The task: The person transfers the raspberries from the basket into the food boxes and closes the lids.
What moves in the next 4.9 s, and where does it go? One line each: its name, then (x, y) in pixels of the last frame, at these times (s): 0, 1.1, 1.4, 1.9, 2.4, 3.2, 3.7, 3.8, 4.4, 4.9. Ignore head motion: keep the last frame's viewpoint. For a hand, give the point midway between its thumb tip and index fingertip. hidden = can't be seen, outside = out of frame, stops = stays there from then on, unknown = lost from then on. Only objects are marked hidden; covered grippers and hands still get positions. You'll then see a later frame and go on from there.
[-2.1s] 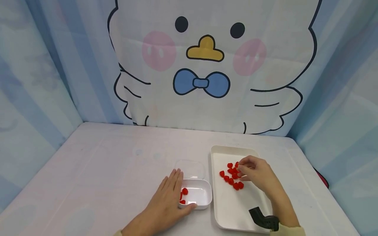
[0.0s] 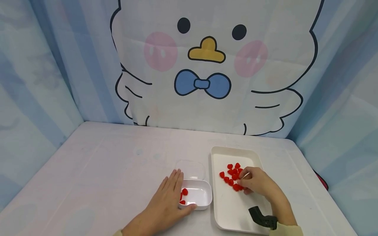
red raspberry: (241, 187) (241, 187) (242, 187) (240, 186) (242, 183) (241, 176) (238, 175) (238, 174) (232, 173) (224, 175)
right hand: (239, 180) (240, 182) (240, 182) (240, 185) (242, 182) (240, 176) (237, 173) (236, 174) (230, 173) (223, 172)

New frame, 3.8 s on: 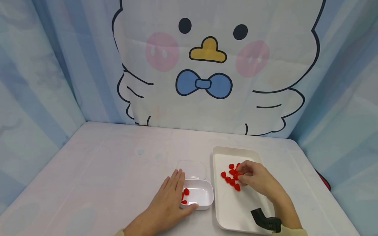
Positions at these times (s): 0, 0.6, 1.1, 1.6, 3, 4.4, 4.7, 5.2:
red raspberry: (239, 174) (233, 173) (225, 175) (214, 176) (193, 189) (190, 196) stops
right hand: (237, 174) (232, 173) (224, 172) (214, 175) (194, 188) (210, 174) (217, 171) (223, 168)

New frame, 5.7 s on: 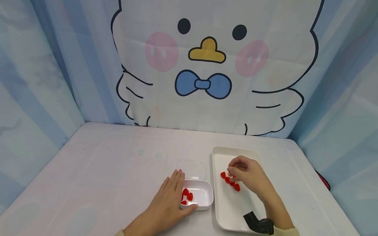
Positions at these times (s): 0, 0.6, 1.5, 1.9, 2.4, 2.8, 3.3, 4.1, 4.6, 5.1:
red raspberry: (237, 187) (237, 187) (237, 187) (237, 187) (237, 187) (237, 187) (236, 189) (238, 187) (237, 182) (235, 179)
right hand: (229, 166) (233, 166) (238, 173) (237, 177) (236, 180) (235, 183) (235, 184) (237, 181) (236, 177) (233, 173)

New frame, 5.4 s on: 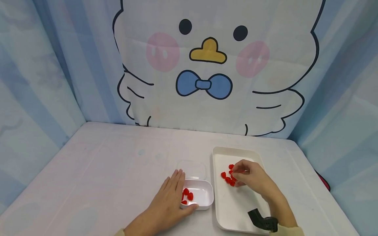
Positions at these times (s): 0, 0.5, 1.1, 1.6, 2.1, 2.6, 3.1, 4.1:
red raspberry: (233, 178) (226, 177) (215, 179) (204, 184) (196, 190) (193, 194) (191, 203) (191, 203)
right hand: (232, 172) (226, 171) (215, 174) (205, 178) (197, 184) (193, 188) (193, 189) (213, 173)

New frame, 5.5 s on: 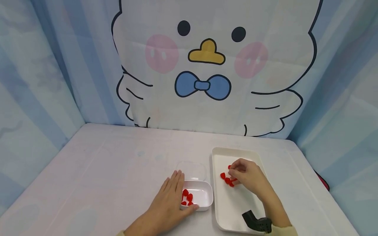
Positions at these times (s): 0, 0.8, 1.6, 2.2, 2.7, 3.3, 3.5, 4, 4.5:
red raspberry: (231, 184) (231, 184) (228, 185) (230, 184) (229, 180) (226, 176) (225, 176) stops
right hand: (230, 170) (230, 175) (229, 179) (229, 178) (229, 174) (226, 172) stops

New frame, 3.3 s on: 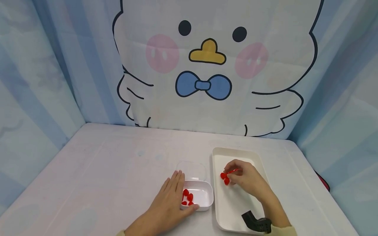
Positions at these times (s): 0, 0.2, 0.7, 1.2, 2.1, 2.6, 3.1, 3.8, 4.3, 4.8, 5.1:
red raspberry: (226, 176) (226, 176) (225, 177) (223, 176) (217, 177) (209, 180) (201, 185) (195, 192) (194, 198) stops
right hand: (227, 172) (225, 172) (226, 171) (225, 171) (218, 173) (211, 176) (201, 181) (195, 188) (193, 194) (193, 190) (197, 185)

